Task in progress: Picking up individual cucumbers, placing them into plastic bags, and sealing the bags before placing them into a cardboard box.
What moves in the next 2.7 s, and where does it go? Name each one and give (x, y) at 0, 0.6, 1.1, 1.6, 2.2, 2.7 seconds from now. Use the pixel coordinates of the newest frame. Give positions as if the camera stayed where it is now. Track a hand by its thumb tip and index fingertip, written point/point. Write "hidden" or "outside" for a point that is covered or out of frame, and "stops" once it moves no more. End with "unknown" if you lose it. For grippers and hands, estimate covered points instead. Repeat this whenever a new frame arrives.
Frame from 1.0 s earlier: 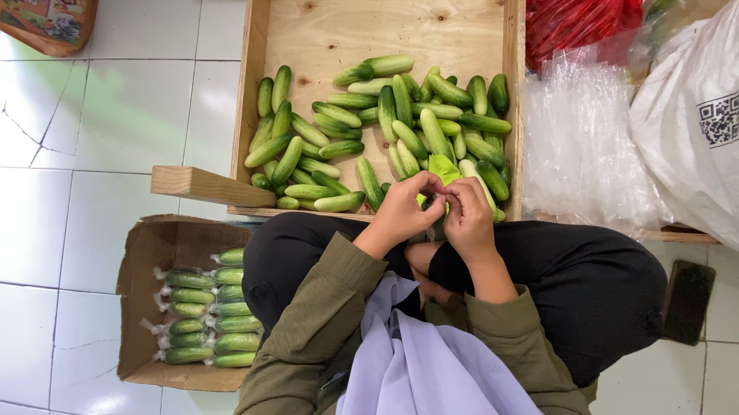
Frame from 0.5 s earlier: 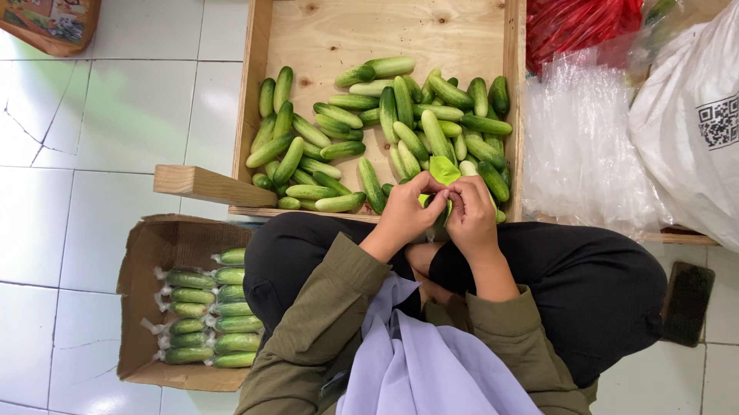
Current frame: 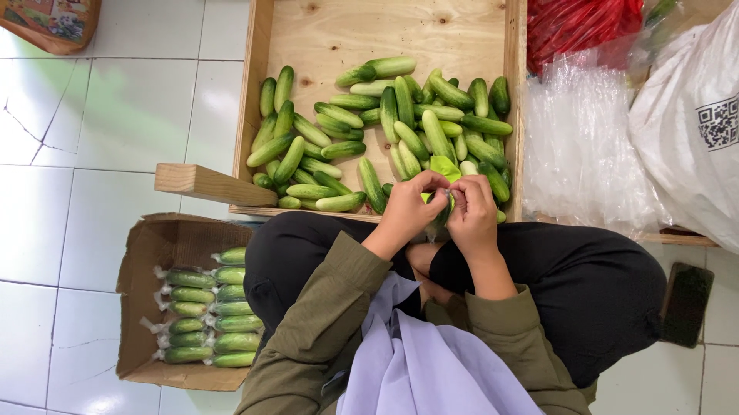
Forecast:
left hand: (443, 191)/(447, 185) (448, 196)/(447, 192) (453, 204)/(452, 198) (451, 205)/(451, 199) (441, 208)/(438, 204) (449, 202)/(444, 200)

